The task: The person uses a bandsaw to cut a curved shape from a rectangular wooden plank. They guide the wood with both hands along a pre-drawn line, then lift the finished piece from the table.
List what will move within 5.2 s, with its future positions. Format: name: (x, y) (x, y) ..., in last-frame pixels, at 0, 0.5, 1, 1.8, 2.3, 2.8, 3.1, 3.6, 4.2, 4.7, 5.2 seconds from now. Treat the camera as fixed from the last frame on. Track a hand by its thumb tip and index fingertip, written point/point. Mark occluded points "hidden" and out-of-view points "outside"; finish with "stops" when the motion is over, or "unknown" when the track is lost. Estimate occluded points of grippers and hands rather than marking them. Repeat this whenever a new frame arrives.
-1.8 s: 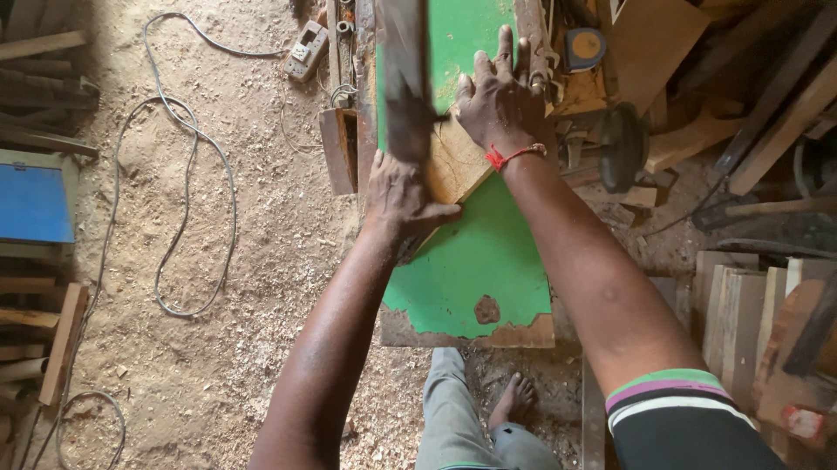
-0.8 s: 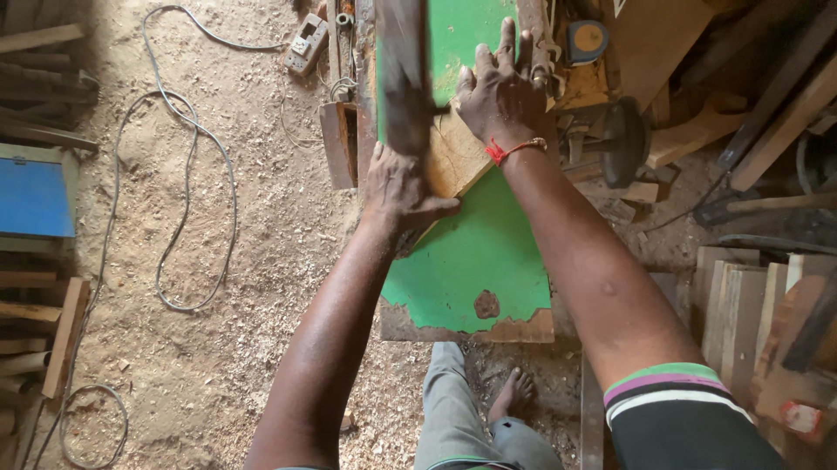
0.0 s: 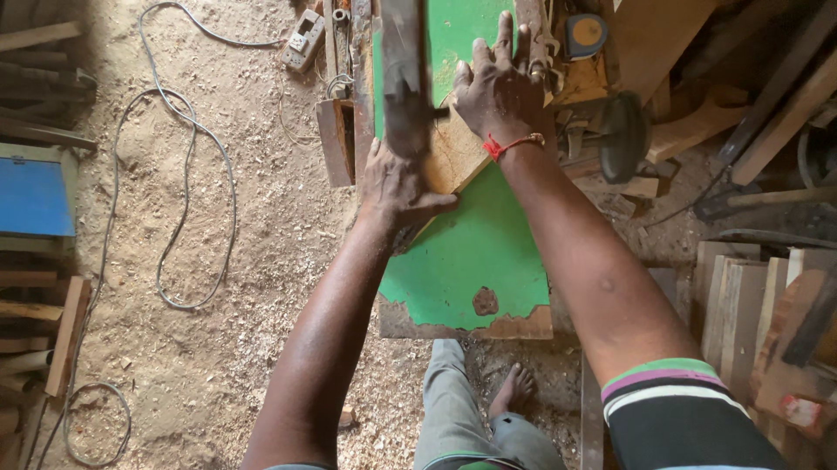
light wooden plank with curved markings: (451, 149) (451, 149) (458, 154) (477, 138) (475, 142) (474, 141) (475, 136) (476, 140) (476, 139) (469, 145) (464, 148)
left hand: (454, 202)/(414, 139) (451, 205)/(420, 119) (458, 207)/(425, 120) (476, 199)/(426, 115) (483, 199)/(429, 120) (483, 198)/(430, 119) (481, 197)/(432, 118) (482, 198)/(435, 116) (480, 189)/(425, 114) (472, 194)/(423, 113) (474, 195)/(419, 127)
right hand: (465, 67)/(480, 39) (468, 68)/(481, 56) (471, 69)/(486, 41) (529, 25)/(535, 25) (501, 54)/(499, 36) (508, 42)/(511, 17) outside (510, 76)/(493, 51) (499, 78)/(494, 60) (497, 81)/(493, 59) (487, 83)/(488, 64)

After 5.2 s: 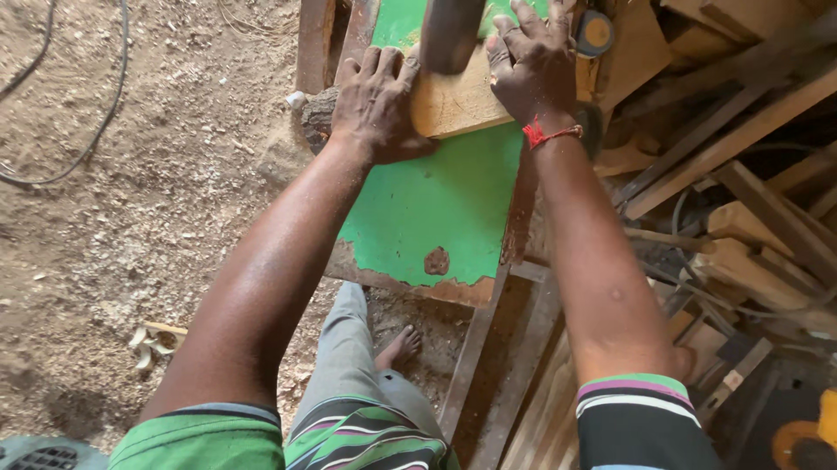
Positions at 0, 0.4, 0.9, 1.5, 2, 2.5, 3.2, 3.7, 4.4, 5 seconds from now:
light wooden plank with curved markings: (447, 101) (444, 101) (442, 99) (442, 97) (443, 96) (439, 95) (438, 94) (435, 93) stops
left hand: (445, 152)/(410, 58) (434, 149)/(407, 38) (432, 147)/(404, 36) (429, 148)/(402, 39) (429, 148)/(401, 48) (425, 146)/(404, 45) (422, 145)/(396, 57) (422, 147)/(394, 66) (420, 150)/(410, 64) (396, 86)/(380, 47)
right hand: (493, 41)/(499, 21) (488, 40)/(494, 20) (485, 38)/(492, 17) (485, 37)/(493, 15) (483, 36)/(491, 14) (482, 37)/(490, 14) (480, 35)/(485, 17) stops

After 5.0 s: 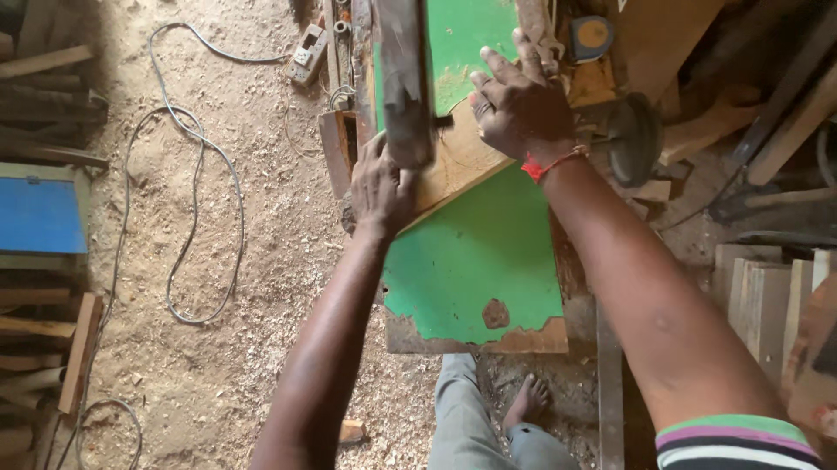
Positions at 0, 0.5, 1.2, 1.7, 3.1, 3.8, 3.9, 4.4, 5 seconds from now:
left hand: (421, 163)/(399, 136) (404, 159)/(392, 148) (401, 153)/(391, 146) (400, 160)/(391, 149) (404, 149)/(394, 149) (401, 155)/(384, 136) (401, 151)/(386, 141) (401, 153)/(385, 139) (403, 146)/(388, 132)

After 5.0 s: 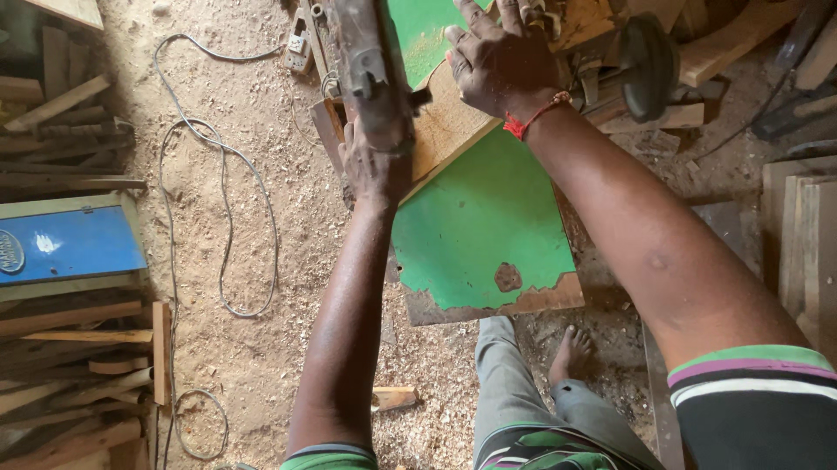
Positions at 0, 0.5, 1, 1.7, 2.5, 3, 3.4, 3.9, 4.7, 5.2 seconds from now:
light wooden plank with curved markings: (441, 123) (439, 121) (441, 123) (466, 117) (471, 96) (473, 95) (469, 97) (467, 99) stops
left hand: (399, 122)/(383, 109) (404, 126)/(379, 106) (400, 123)/(386, 117) (424, 105)/(413, 112) (432, 80)/(419, 92) (430, 76)/(418, 93) (428, 74)/(415, 89) (425, 76)/(412, 87) stops
right hand: (453, 55)/(453, 33) (450, 55)/(452, 33) (453, 55)/(455, 33) (488, 40)/(483, 16) (499, 18)/(496, 6) (518, 28)/(501, 11) (496, 24)/outside (495, 25)/(493, 2) stops

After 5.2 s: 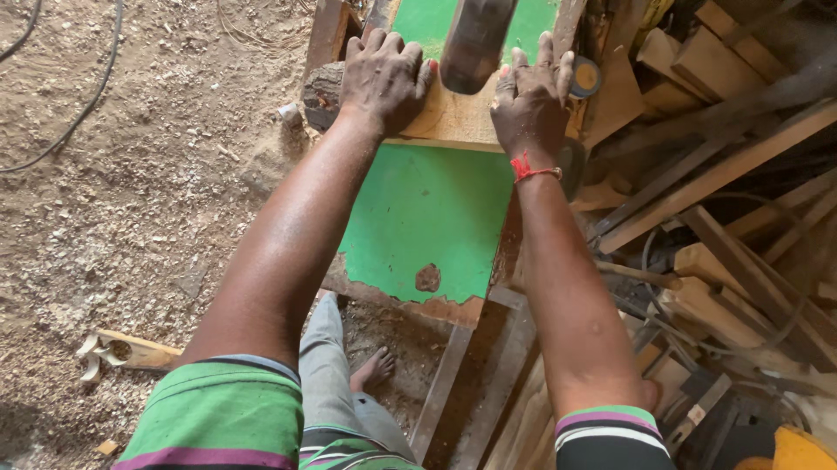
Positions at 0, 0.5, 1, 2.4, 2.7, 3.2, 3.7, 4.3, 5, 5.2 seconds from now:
left hand: (431, 60)/(411, 62) (430, 61)/(411, 60) (427, 58)/(409, 59) (397, 100)/(390, 59) (403, 97)/(387, 64) (393, 94)/(382, 62) (419, 160)/(415, 71) (418, 169)/(379, 135) (423, 166)/(411, 72) (429, 165)/(422, 85)
right hand: (507, 71)/(513, 52) (506, 70)/(513, 51) (505, 70)/(512, 51) (489, 81)/(500, 59) (488, 81)/(497, 60) (479, 67)/(484, 48) (473, 66)/(477, 46) (463, 63)/(459, 44) (477, 45)/(507, 21) (489, 43)/(505, 28)

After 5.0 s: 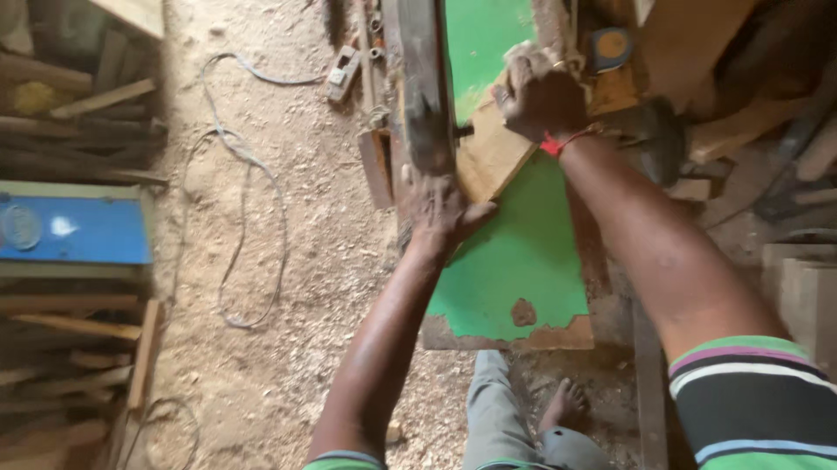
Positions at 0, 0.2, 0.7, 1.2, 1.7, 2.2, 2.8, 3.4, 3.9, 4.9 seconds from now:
light wooden plank with curved markings: (484, 153) (495, 149) (494, 150) (493, 152) (486, 150) (478, 157) (478, 162) (491, 168) (503, 167) (523, 168)
left hand: (494, 209)/(447, 143) (498, 206)/(459, 149) (495, 204)/(447, 145) (503, 203)/(446, 145) (497, 207)/(445, 162) (478, 211)/(440, 151) (477, 207)/(444, 148) (497, 220)/(446, 163) (513, 218)/(454, 175) (547, 212)/(467, 185)
right hand: (492, 87)/(509, 52) (499, 81)/(508, 60) (500, 83)/(500, 70) (487, 88)/(488, 72) (480, 83)/(483, 65) (493, 86)/(502, 66) (506, 91)/(519, 72) (497, 98)/(498, 81) (494, 101)/(493, 81) (522, 62)/(525, 44)

